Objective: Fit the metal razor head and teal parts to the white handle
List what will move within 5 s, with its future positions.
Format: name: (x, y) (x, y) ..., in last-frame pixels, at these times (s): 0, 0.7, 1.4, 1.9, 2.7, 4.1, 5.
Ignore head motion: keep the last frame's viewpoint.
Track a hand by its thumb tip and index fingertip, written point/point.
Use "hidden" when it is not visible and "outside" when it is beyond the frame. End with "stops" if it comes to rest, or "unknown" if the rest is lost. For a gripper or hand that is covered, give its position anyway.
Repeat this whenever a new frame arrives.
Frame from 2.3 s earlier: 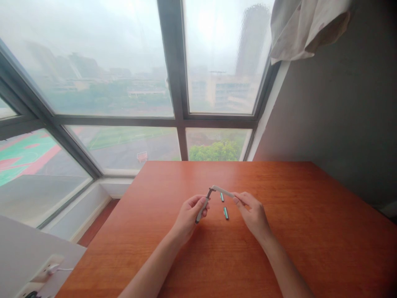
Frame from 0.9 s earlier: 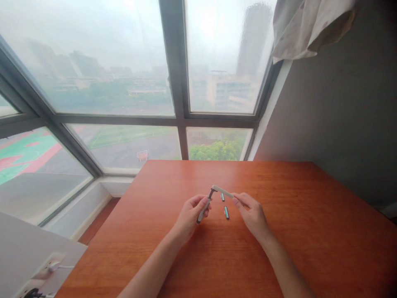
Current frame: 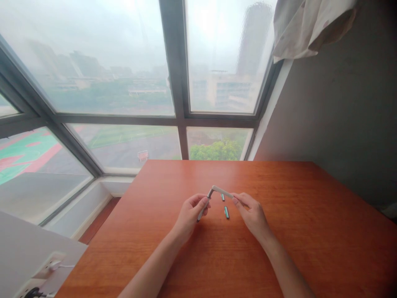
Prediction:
left hand: (208, 199)/(211, 203) (206, 198)/(205, 197) (206, 198)/(205, 196) (206, 199)/(207, 197) (206, 198)/(206, 197) (206, 198)/(208, 199) (206, 197)/(209, 199)

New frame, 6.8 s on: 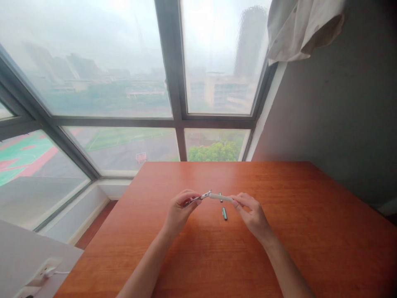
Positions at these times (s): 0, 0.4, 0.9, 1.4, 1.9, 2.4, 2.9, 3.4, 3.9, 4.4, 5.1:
metal razor handle with grey grip: (197, 199) (199, 199) (197, 199) (198, 199) (201, 202) (202, 206) (202, 206) (201, 205) (202, 204) (201, 205) (201, 201)

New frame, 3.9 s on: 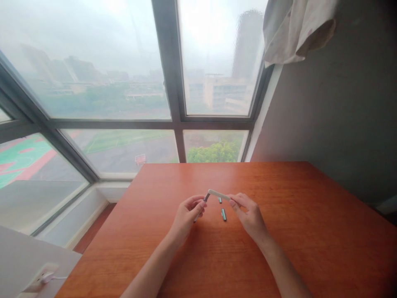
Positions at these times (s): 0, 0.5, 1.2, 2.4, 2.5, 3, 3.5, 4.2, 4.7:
metal razor handle with grey grip: (202, 205) (200, 207) (200, 203) (198, 201) (196, 200) (196, 198) (198, 201) (202, 203) (201, 205)

